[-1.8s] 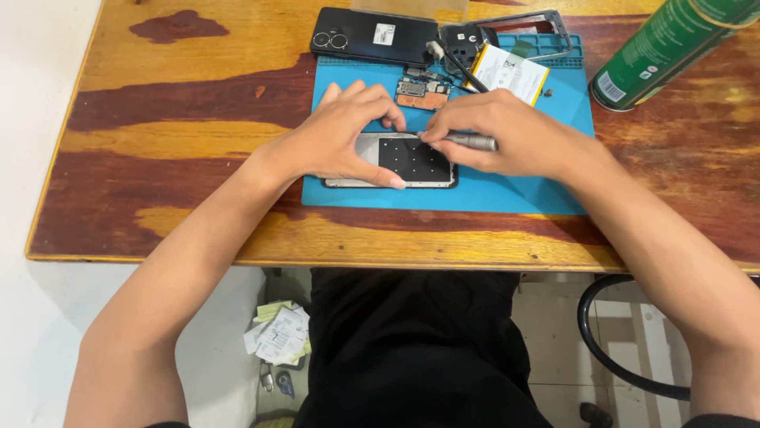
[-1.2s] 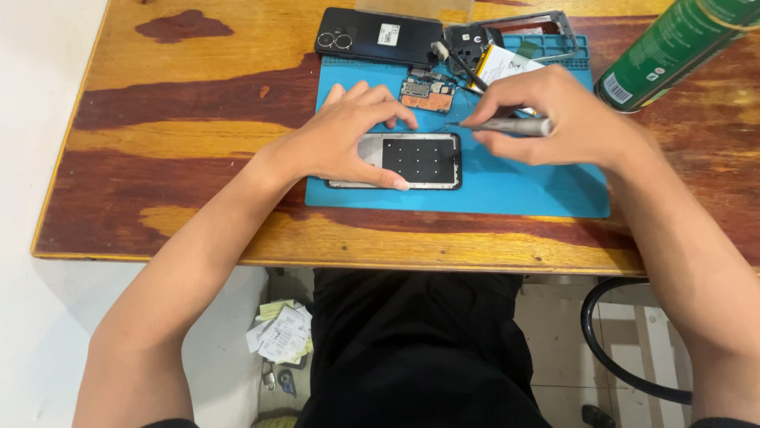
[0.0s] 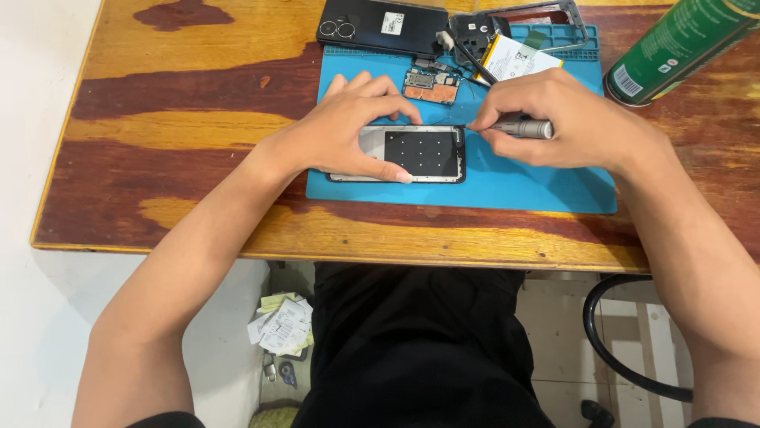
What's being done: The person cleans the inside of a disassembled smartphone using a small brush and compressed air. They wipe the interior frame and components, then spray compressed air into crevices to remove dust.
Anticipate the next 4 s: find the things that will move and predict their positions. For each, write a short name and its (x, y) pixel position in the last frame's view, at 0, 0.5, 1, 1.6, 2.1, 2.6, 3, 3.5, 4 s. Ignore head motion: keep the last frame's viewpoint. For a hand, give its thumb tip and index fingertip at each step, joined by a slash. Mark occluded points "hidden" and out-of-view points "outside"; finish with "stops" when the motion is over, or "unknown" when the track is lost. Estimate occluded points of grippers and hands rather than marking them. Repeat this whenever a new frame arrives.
silver precision knife: (512, 127) (521, 111) (503, 124) (499, 117) (496, 117) (512, 121) (513, 121) (483, 133) (483, 135)
right hand: (492, 141)/(482, 128) (491, 130)/(478, 120) (478, 137)/(468, 126) (471, 129)/(461, 123) (469, 131)/(460, 125) (485, 134)/(474, 127) (486, 134)/(475, 127) (456, 143)/(453, 132) (460, 151)/(462, 133)

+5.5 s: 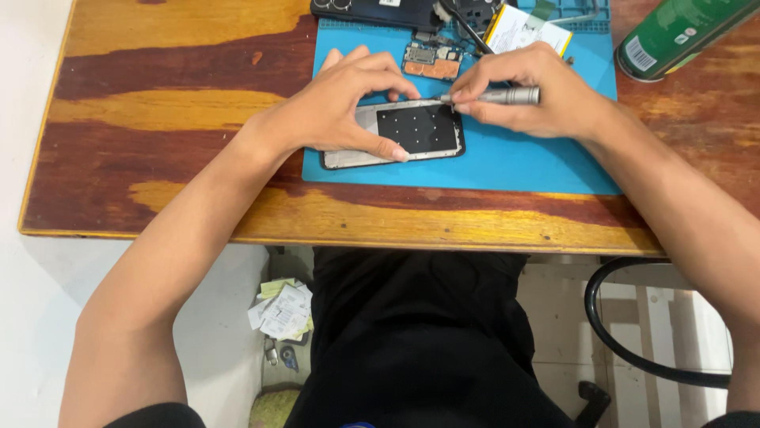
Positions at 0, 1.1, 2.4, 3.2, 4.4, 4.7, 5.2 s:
phone frame with grey plate and black pad: (392, 133) (391, 136) (387, 136) (383, 101) (368, 61) (367, 63) (382, 78)
silver precision knife: (496, 96) (444, 114) (545, 59) (478, 85) (450, 105) (488, 63) (528, 9)
left hand: (398, 167)/(413, 107) (396, 170)/(407, 105) (403, 166)/(394, 102) (394, 99)/(387, 38) (374, 111)/(359, 17) (378, 112)/(362, 21) (378, 86)/(396, 83)
right hand: (471, 113)/(463, 104) (422, 129)/(414, 117) (493, 68)/(487, 43) (449, 79)/(452, 35) (471, 105)/(467, 80) (516, 63)/(510, 46) (512, 46)/(521, 9)

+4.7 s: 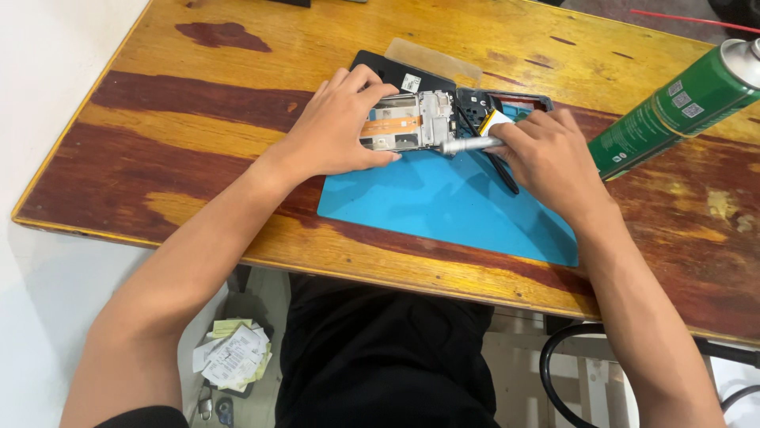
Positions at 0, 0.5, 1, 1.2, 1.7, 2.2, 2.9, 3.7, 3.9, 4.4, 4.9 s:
phone frame with grey plate and black pad: (392, 122) (409, 136) (444, 104) (434, 108) (409, 110) (422, 109) stops
silver precision knife: (481, 143) (520, 113) (527, 99) (499, 101) (486, 104) (495, 171) (477, 178) (475, 175) (476, 178) (477, 179) (467, 182)
left hand: (393, 161)/(394, 92) (410, 140)/(414, 142) (381, 86)/(433, 82) (424, 90)/(449, 86) (412, 74)/(446, 53) (400, 76)/(456, 81) (395, 66)/(445, 69) (408, 77)/(452, 76) (399, 72)/(447, 77) (397, 68)/(444, 73) (404, 85)/(452, 84)
right hand: (501, 147)/(499, 134) (505, 134)/(514, 112) (466, 140)/(498, 143) (456, 150)/(469, 145) (482, 127)/(457, 143) (450, 170)/(451, 170) (438, 168)/(441, 166) (437, 158)/(436, 160) (436, 162)/(444, 167) (436, 168)/(440, 168) (430, 178)/(430, 172)

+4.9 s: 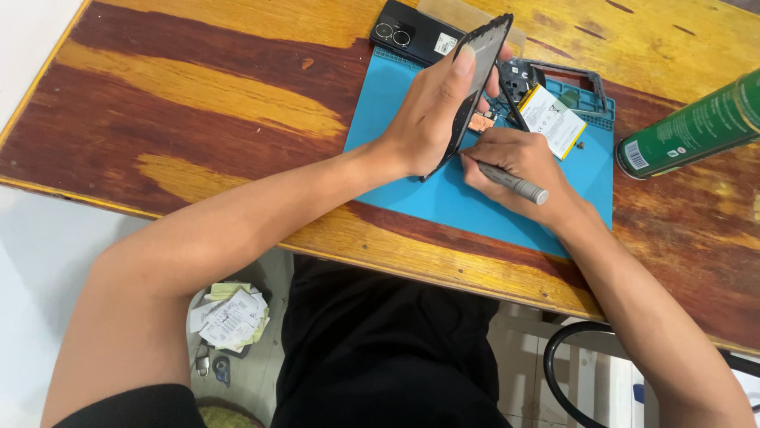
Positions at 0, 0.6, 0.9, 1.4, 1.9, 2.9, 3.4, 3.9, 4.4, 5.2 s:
phone frame with grey plate and black pad: (471, 93) (469, 95) (474, 93) (472, 94) (470, 97) (466, 95) (461, 90) (464, 91) (463, 87) (478, 108)
silver precision knife: (506, 178) (494, 192) (495, 193) (498, 189) (525, 174) (509, 177) (512, 173) (513, 172) (511, 178) (563, 138)
left hand: (462, 61)/(510, 61) (460, 63)/(508, 61) (462, 66)/(510, 61) (464, 59)/(507, 66) (456, 48)/(520, 70) (440, 39)/(515, 71) (437, 37)/(504, 65) (444, 35)/(510, 66) (447, 25)/(500, 64) (462, 50)/(509, 87)
right hand: (464, 169)/(464, 162) (458, 173)/(458, 166) (452, 176)/(456, 173) (457, 171)/(464, 167) (478, 167)/(486, 161) (476, 174)/(465, 169) (477, 172)/(471, 169) (476, 171)/(478, 166) (474, 173)/(480, 165) (532, 122)/(539, 104)

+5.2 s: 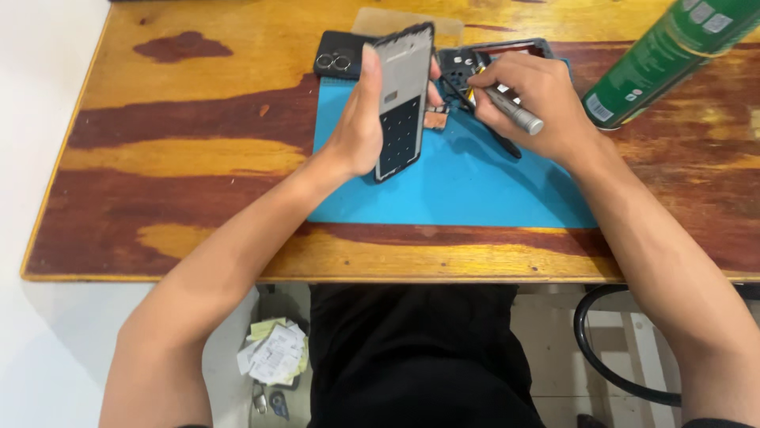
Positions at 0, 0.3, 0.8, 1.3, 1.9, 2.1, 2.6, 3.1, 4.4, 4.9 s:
phone frame with grey plate and black pad: (403, 102) (401, 98) (414, 128) (416, 134) (409, 124) (409, 126) (409, 123) (411, 123) (394, 99) (383, 94)
silver precision knife: (507, 106) (490, 123) (510, 133) (498, 132) (506, 125) (508, 126) (512, 127) (506, 134) (528, 108) (505, 85)
small black brush: (473, 111) (473, 111) (473, 111) (473, 111) (473, 111) (473, 111) (473, 111) (473, 111) (473, 111) (475, 55)
left hand: (359, 58)/(433, 74) (358, 53)/(432, 71) (369, 54)/(454, 92) (378, 60)/(456, 99) (378, 60)/(451, 88) (379, 53)/(451, 88) (382, 56)/(449, 86) (384, 63)/(449, 83) (360, 50)/(427, 57) (337, 38)/(408, 33)
right hand: (474, 98)/(474, 79) (465, 108)/(467, 91) (477, 106)/(487, 87) (464, 110)/(476, 94) (475, 93)/(489, 87) (476, 92)/(492, 90) (478, 93)/(495, 96) (475, 106)/(493, 104) (509, 64)/(494, 49) (499, 88)/(508, 76)

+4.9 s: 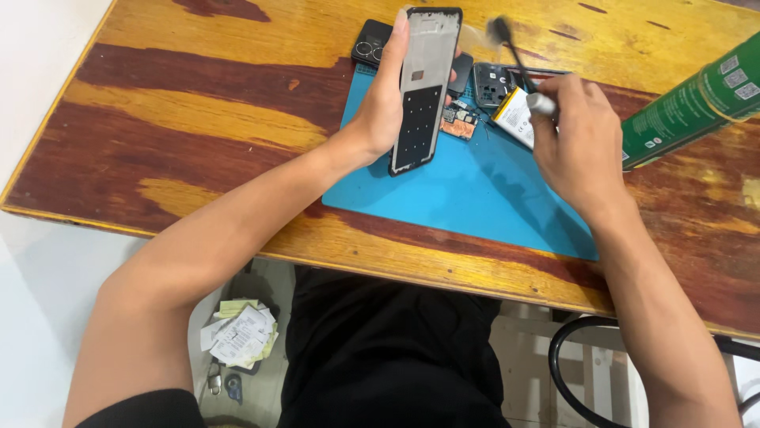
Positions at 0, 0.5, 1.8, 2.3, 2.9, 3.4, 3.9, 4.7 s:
phone frame with grey plate and black pad: (424, 89) (418, 84) (372, 37) (363, 23) (361, 19) stops
silver precision knife: (540, 103) (523, 137) (510, 141) (492, 138) (462, 146) (449, 155) (463, 174) (491, 163)
small black brush: (521, 69) (488, 99) (469, 134) (457, 129) (429, 138) (417, 147) (427, 168) (456, 160)
left hand: (396, 24)/(459, 35) outside/(459, 55) outside/(396, 9) outside/(379, 1) outside outside outside outside
right hand: (534, 106)/(546, 96) (499, 125)/(517, 123) (482, 145)/(505, 150) (467, 143)/(487, 146) (440, 149)/(457, 149) (426, 161)/(434, 154) (435, 181)/(457, 185) (466, 168)/(483, 170)

